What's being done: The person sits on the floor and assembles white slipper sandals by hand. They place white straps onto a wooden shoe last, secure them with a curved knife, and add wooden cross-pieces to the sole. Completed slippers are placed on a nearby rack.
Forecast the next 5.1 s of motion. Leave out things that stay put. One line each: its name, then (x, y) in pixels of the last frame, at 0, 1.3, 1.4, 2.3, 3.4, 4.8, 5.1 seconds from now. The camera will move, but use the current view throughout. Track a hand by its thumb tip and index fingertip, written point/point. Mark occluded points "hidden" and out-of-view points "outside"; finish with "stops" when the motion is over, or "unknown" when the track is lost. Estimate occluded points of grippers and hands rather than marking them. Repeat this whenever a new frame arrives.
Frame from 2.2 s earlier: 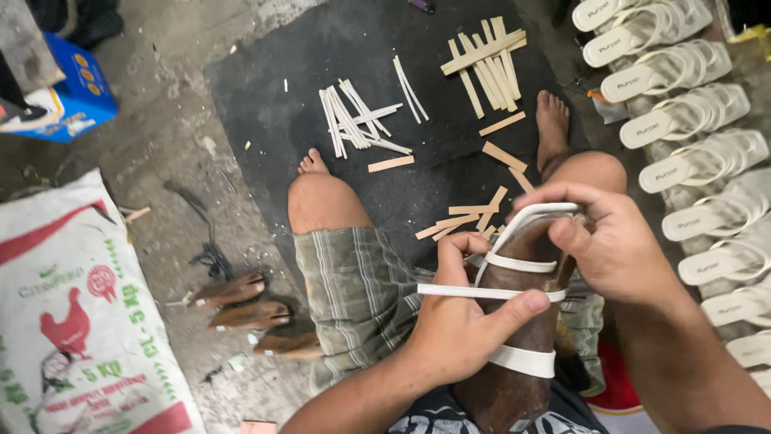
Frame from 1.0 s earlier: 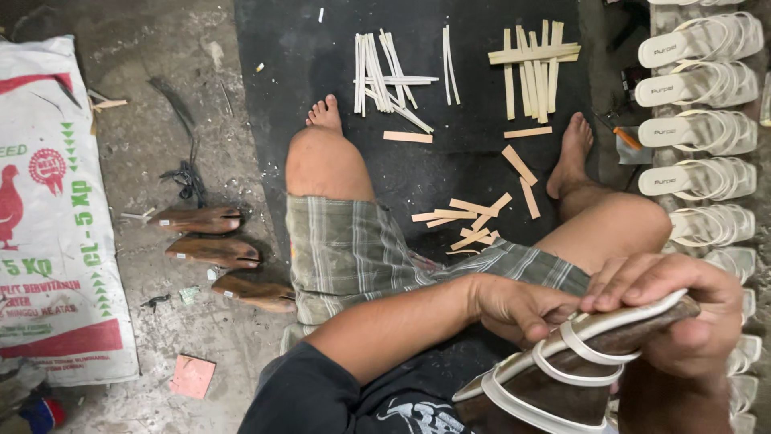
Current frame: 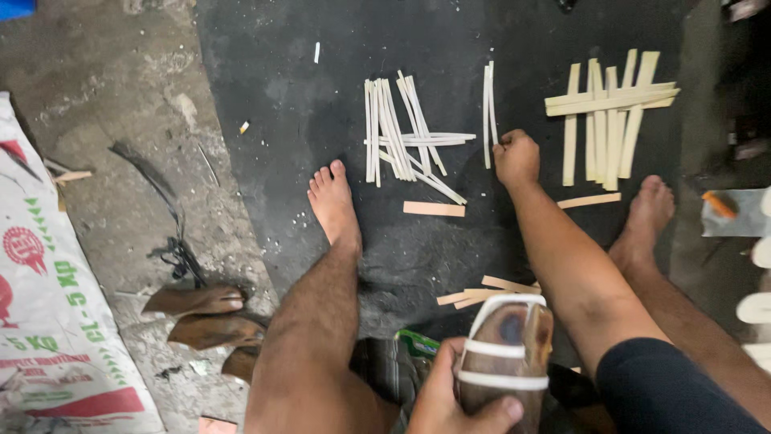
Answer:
brown wooden shoe last: (506, 368) outside outside outside outside outside outside
white multi-strap sandal: (500, 344) outside outside outside outside outside outside
thin white strap: (502, 381) outside outside outside outside outside outside
thin white strap: (494, 108) (634, 431) outside outside outside outside outside
thin white strap: (485, 118) (562, 315) (599, 332) (543, 385) stops
left hand: (517, 404)/(489, 346) outside/(548, 409) outside outside outside outside outside
right hand: (492, 140)/(499, 132) outside outside outside outside outside outside

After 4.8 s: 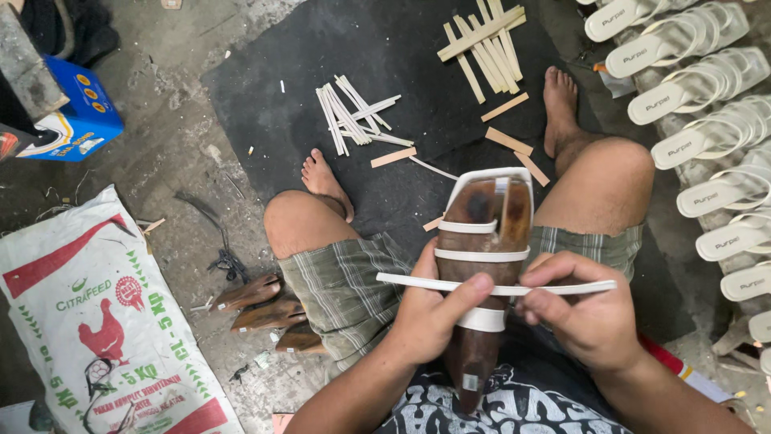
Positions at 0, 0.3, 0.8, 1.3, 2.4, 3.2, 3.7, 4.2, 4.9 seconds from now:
brown wooden shoe last: (482, 277) (450, 293) (433, 301) (435, 311) (545, 299) (610, 319) hidden hidden hidden
white multi-strap sandal: (482, 263) (464, 282) (449, 290) (448, 303) (529, 283) (562, 306) (481, 213) (459, 213) (458, 215)
thin white strap: (482, 256) (455, 257) (435, 259) (436, 291) (543, 256) (578, 324) (493, 227) (479, 229) (480, 231)
thin white strap: (496, 289) (448, 289) (434, 293) (433, 323) (528, 289) (570, 355) (502, 280) (458, 231) (458, 235)
cobbler's hammer with curved head: (595, 284) (595, 284) (595, 284) (595, 284) hidden hidden (541, 292) (669, 366) (631, 255)
left hand: (483, 282)/(470, 236) (423, 274)/(455, 245) (394, 274)/(455, 267) (398, 301)/(457, 273) (497, 284)/(483, 284) (548, 331)/(579, 282) (453, 236)/(434, 194) (403, 198)/(389, 189) (402, 204)/(388, 195)
right hand: (535, 300)/(532, 286) (508, 293)/(500, 283) (483, 288)/(471, 286) (476, 310)/(465, 307) (605, 167)/(568, 183) (699, 219)/(590, 188) (552, 314)/(565, 294) (632, 364)/(594, 324) (597, 261)/(571, 256)

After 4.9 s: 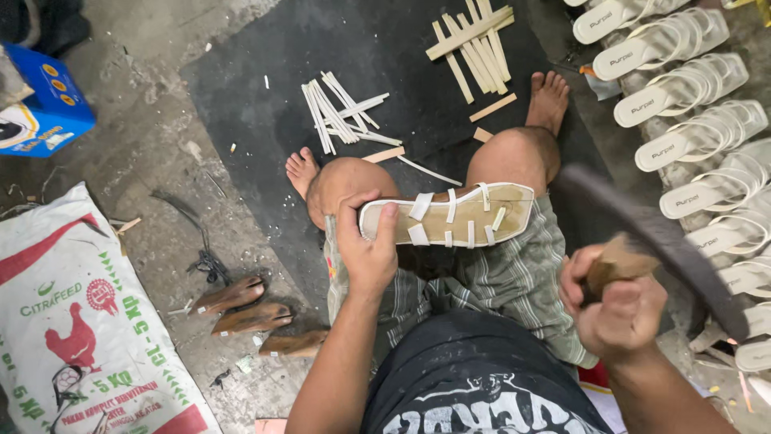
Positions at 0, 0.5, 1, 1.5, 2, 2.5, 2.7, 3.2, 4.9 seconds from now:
cobbler's hammer with curved head: (626, 259) (564, 239) (584, 265) (598, 291) (523, 238) (551, 295) (514, 242) (489, 245) (527, 305)
left hand: (390, 205)/(375, 197) (388, 200)/(373, 192) (385, 192)/(374, 185) (382, 188)/(371, 183) (384, 189)/(376, 183) (386, 186)/(377, 179) (386, 184)/(377, 177) (383, 180)/(376, 174) unknown
right hand: (590, 265)/(563, 259) (562, 262)/(541, 277) (564, 276)/(539, 285) (580, 287)/(550, 287) (533, 268)/(520, 281) (527, 281)/(520, 280) (519, 269)/(512, 281) (499, 263)/(493, 269) (563, 265)/(573, 266)

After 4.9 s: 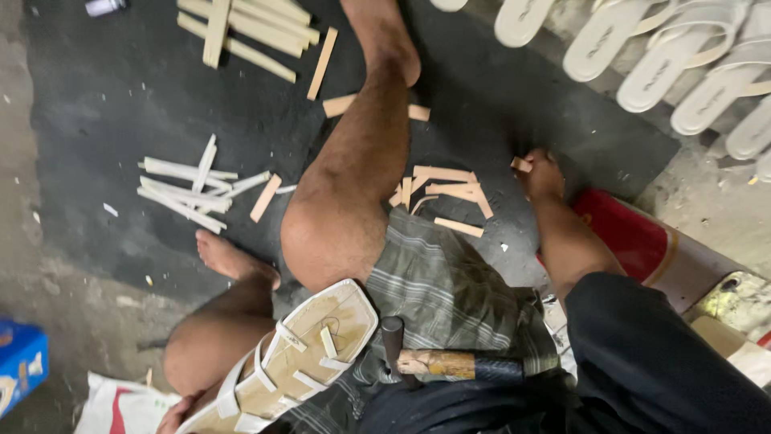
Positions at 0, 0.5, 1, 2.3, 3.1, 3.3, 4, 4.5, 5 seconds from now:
brown wooden shoe last: hidden hidden hidden hidden hidden (262, 426) (221, 406) (348, 391) (409, 376)
white multi-strap sandal: hidden (294, 345) (282, 347) (289, 346) (281, 403) outside (189, 416) outside (306, 166)
thin white strap: hidden hidden hidden hidden hidden outside (181, 413) outside hidden
thin white strap: hidden hidden hidden hidden hidden outside (217, 414) outside hidden
flat tan strip: (522, 164) (454, 132) (290, 347) (301, 341) (252, 418) hidden hidden hidden hidden
right hand: (514, 161)/(526, 153) (494, 148)/(492, 140) (342, 341)/(329, 335) (336, 314)/(319, 271) outside/(305, 339) (342, 415)/(320, 378) outside/(249, 381) (404, 414)/(352, 371) (447, 348)/(467, 269)

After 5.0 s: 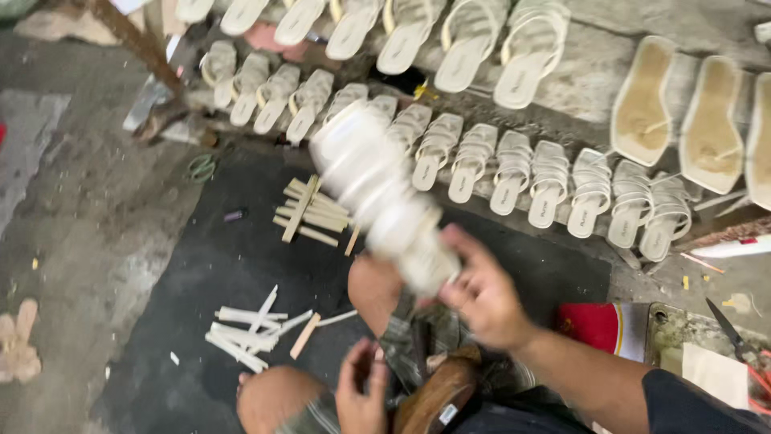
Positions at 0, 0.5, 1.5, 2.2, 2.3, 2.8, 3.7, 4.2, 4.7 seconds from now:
brown wooden shoe last: (436, 398) (436, 398) (393, 416) (371, 363) (367, 359) (404, 392) (412, 415) (408, 423) (413, 414)
white multi-strap sandal: (383, 199) (587, 69) hidden hidden hidden hidden hidden hidden hidden
white sandal sole with toe strap: (642, 99) (642, 99) (251, 328) (351, 346) (360, 342) (410, 362) (415, 391) (419, 388) (433, 370)
left hand: (372, 366)/(362, 340) (378, 358)/(363, 342) (240, 369)/(243, 336) (286, 409)/(314, 347) (295, 394)/(329, 339) (326, 384)/(389, 340) (366, 375)/(364, 347) (365, 428)/(338, 382) (352, 403)/(336, 410)
right hand: (447, 287)/(445, 241) (563, 120)/(594, 100) (450, 416)/(406, 392) (412, 361)/(393, 333) (409, 362)/(389, 333) (372, 307)/(358, 298) (385, 339)/(368, 327) (382, 339)/(365, 326) (373, 334)/(356, 320)

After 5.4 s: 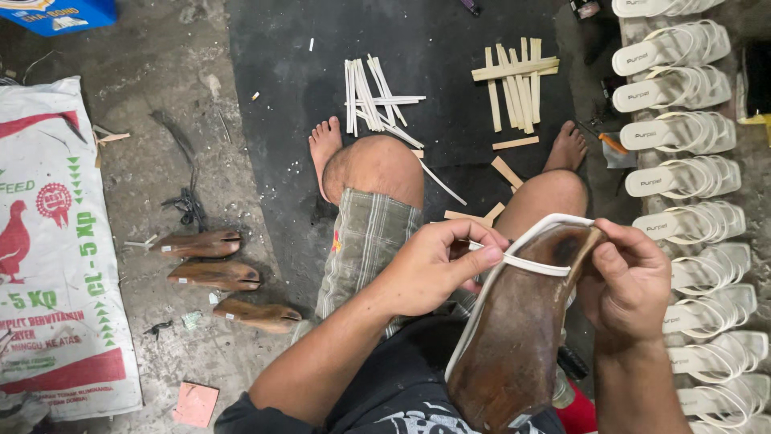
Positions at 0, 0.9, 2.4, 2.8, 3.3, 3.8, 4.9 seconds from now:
brown wooden shoe last: (520, 328) (511, 348) (450, 218) (430, 197) (441, 190) (451, 211) (487, 292)
white sandal sole with toe strap: (496, 307) (486, 319) (448, 202) (427, 187) (437, 181) (449, 194) (484, 268)
wide white strap: (514, 69) (514, 69) (514, 69) (515, 72) (508, 115) (503, 180) (445, 324)
left hand: (495, 252)/(502, 255) (492, 284)/(545, 278) (444, 217)/(440, 209) (430, 197)/(417, 207) (442, 187)/(426, 200) (452, 212)/(443, 198) (486, 340)/(464, 253)
right hand: (604, 249)/(602, 235) (602, 273)/(598, 256) (496, 82)/(498, 84) (477, 73)/(482, 66) (495, 114)/(477, 97) (532, 198)/(525, 178) (534, 326)/(534, 322)

